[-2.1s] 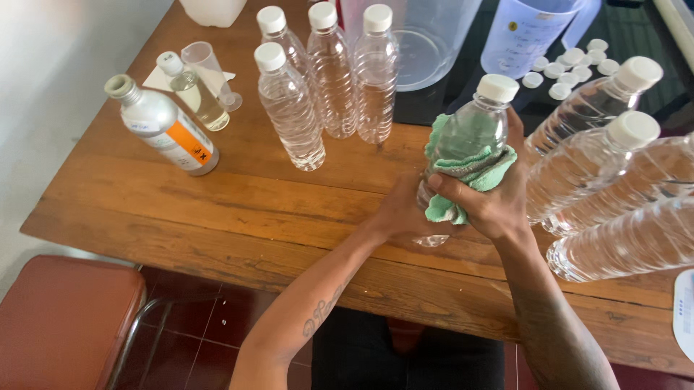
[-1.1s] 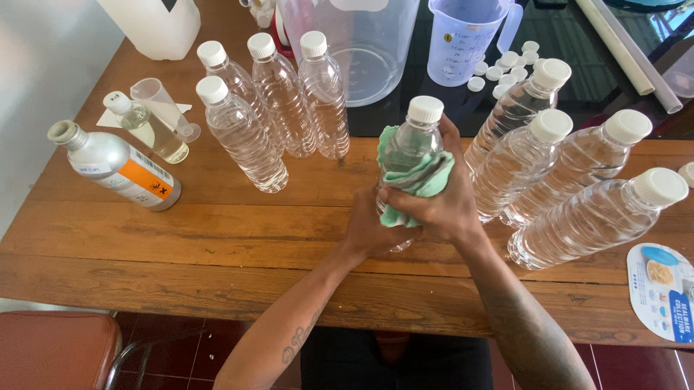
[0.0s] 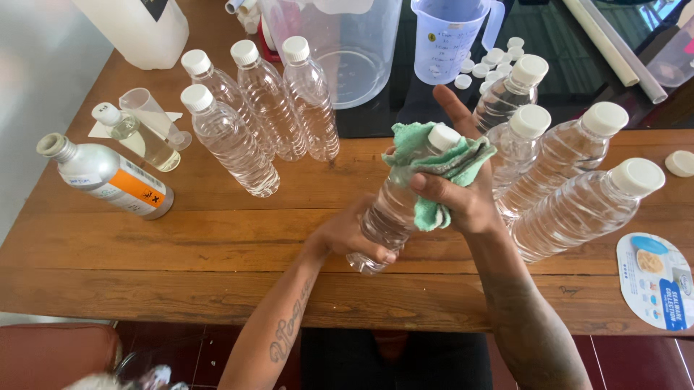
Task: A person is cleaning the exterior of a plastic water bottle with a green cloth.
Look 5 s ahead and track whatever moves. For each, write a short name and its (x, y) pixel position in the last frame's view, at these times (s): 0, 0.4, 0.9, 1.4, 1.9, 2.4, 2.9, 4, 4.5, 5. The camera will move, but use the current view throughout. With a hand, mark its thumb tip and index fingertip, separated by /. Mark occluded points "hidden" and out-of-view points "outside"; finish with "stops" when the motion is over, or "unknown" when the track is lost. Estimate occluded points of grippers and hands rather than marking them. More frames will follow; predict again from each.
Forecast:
clear plastic water bottle with white cap: (401, 202) (404, 188) (407, 194) (408, 196) (401, 180) (406, 199) (404, 192) (391, 178) (381, 168) (383, 161)
green cloth: (442, 169) (431, 165) (436, 171) (445, 173) (409, 178) (432, 176) (427, 172) (410, 176) (381, 184) (374, 179)
left hand: (395, 258)/(410, 235) (416, 234)/(413, 205) (412, 244)/(411, 221) (416, 246)/(421, 214) (421, 228)/(416, 187) (406, 272)/(420, 239) (409, 258)/(419, 229) (410, 228)/(400, 197) (393, 211)/(370, 181) (382, 201)/(362, 184)
right hand: (413, 180)/(439, 88) (394, 177)/(444, 91) (402, 173)/(461, 93) (414, 179)/(457, 91) (379, 186)/(447, 106) (409, 189)/(432, 101) (408, 184)/(419, 104) (366, 191)/(385, 152) (340, 202)/(382, 139) (346, 196)/(385, 144)

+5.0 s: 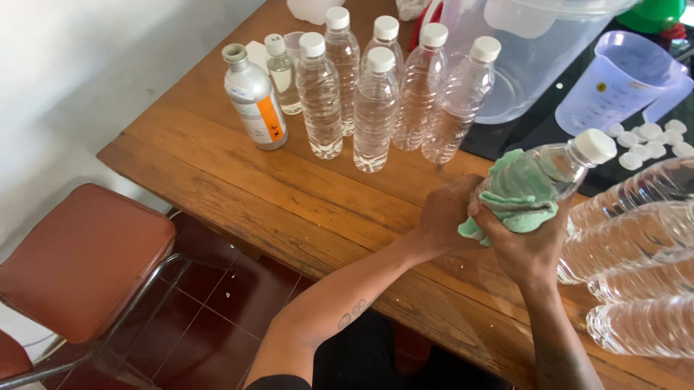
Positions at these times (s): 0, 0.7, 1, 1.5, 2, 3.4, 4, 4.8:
clear plastic water bottle with white cap: (526, 186) (524, 188) (523, 189) (528, 188) (529, 188) (506, 242) (530, 217) (526, 238)
green cloth: (514, 199) (511, 202) (509, 202) (512, 201) (517, 199) (583, 226) (568, 219) (608, 221)
left hand: (499, 223)/(482, 199) (497, 228)/(479, 197) (497, 227)/(478, 200) (497, 230)/(480, 201) (501, 233)/(479, 203) (446, 267)/(480, 280) (488, 269)/(507, 246) (473, 281)/(502, 275)
right hand: (477, 204)/(541, 171) (476, 203)/(537, 173) (474, 203)/(538, 172) (476, 201)/(544, 169) (486, 197)/(532, 166) (583, 216)/(625, 144) (518, 204)/(581, 161) (593, 221)/(677, 151)

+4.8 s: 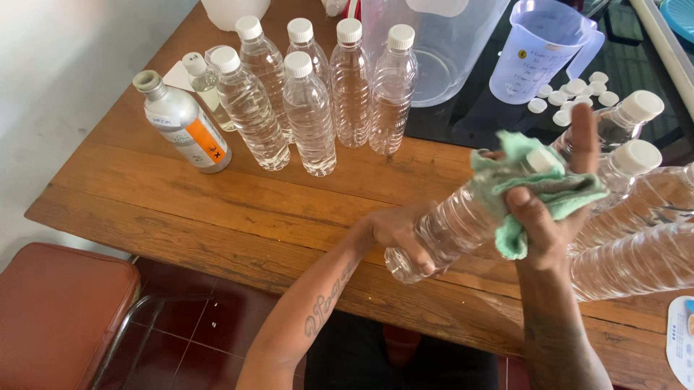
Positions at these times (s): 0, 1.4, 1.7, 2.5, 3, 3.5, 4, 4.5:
clear plastic water bottle with white cap: (472, 217) (474, 231) (474, 204) (482, 186) (483, 195) (469, 178) stops
green cloth: (534, 190) (550, 204) (519, 184) (489, 198) (524, 188) (469, 192) stops
left hand: (431, 269)/(457, 257) (427, 278)/(458, 275) (461, 266)/(479, 238) (464, 223)/(456, 173) (480, 229)/(461, 193) (465, 203)/(459, 186) (464, 204)/(461, 193) (465, 208)/(462, 191)
right hand: (520, 193)/(580, 113) (531, 210)/(563, 113) (470, 198)/(547, 113) (447, 193)/(524, 133) (492, 188)/(590, 122) (436, 198)/(517, 129) (435, 198)/(509, 131) (435, 197)/(506, 131)

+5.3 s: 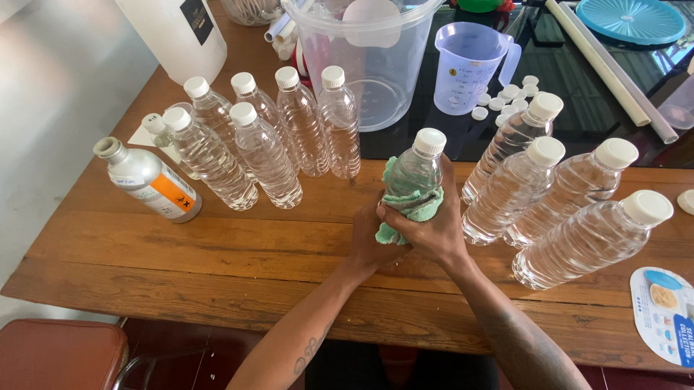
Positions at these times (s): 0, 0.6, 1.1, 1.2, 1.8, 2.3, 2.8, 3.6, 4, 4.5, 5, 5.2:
clear plastic water bottle with white cap: (410, 188) (410, 189) (412, 187) (413, 191) (414, 192) (412, 191) (411, 191) (409, 191) (410, 192) (416, 206) (406, 238) (409, 234)
green cloth: (410, 204) (410, 204) (411, 202) (412, 205) (415, 206) (413, 204) (411, 204) (409, 204) (410, 205) (429, 196) (462, 203) (464, 201)
left hand: (412, 218)/(407, 204) (416, 219)/(405, 207) (403, 209)/(408, 198) (399, 213)/(408, 203) (413, 214)/(408, 209) (424, 227)/(410, 202) (421, 224)/(410, 202) (418, 220)/(413, 203) (417, 220)/(413, 203) (416, 262)/(421, 226) (374, 285)/(403, 275) (393, 285)/(416, 270)
right hand: (382, 213)/(432, 149) (385, 208)/(435, 143) (383, 210)/(433, 146) (386, 213)/(437, 147) (386, 210)/(440, 145) (382, 209)/(432, 146) (386, 208)/(438, 144) (385, 209)/(434, 145) (384, 211)/(433, 145) (390, 206)/(434, 145) (438, 200)/(459, 134) (434, 205)/(462, 130)

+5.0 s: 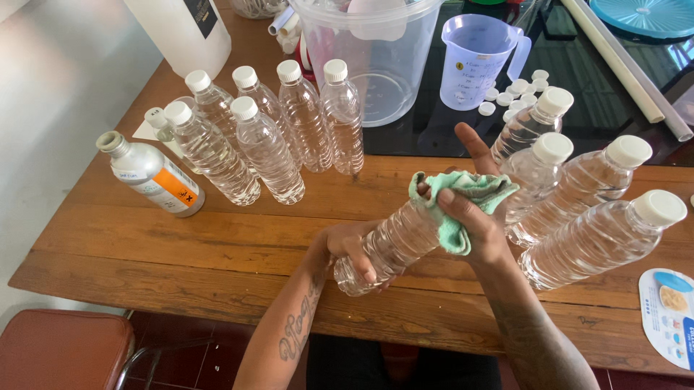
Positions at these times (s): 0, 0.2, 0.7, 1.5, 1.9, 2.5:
clear plastic water bottle with white cap: (407, 236) (411, 232) (417, 197) (415, 233) (420, 233) (421, 189)
green cloth: (464, 202) (466, 199) (421, 198) (447, 217) (473, 206) (416, 201)
left hand: (374, 283)/(403, 274) (394, 283)/(417, 268) (435, 244)/(429, 218) (388, 276)/(418, 278) (392, 279)/(419, 261) (412, 217)/(401, 185)
right hand: (440, 197)/(463, 130) (435, 203)/(466, 126) (393, 207)/(448, 135) (439, 229)/(421, 141) (448, 213)/(466, 133) (383, 207)/(446, 151)

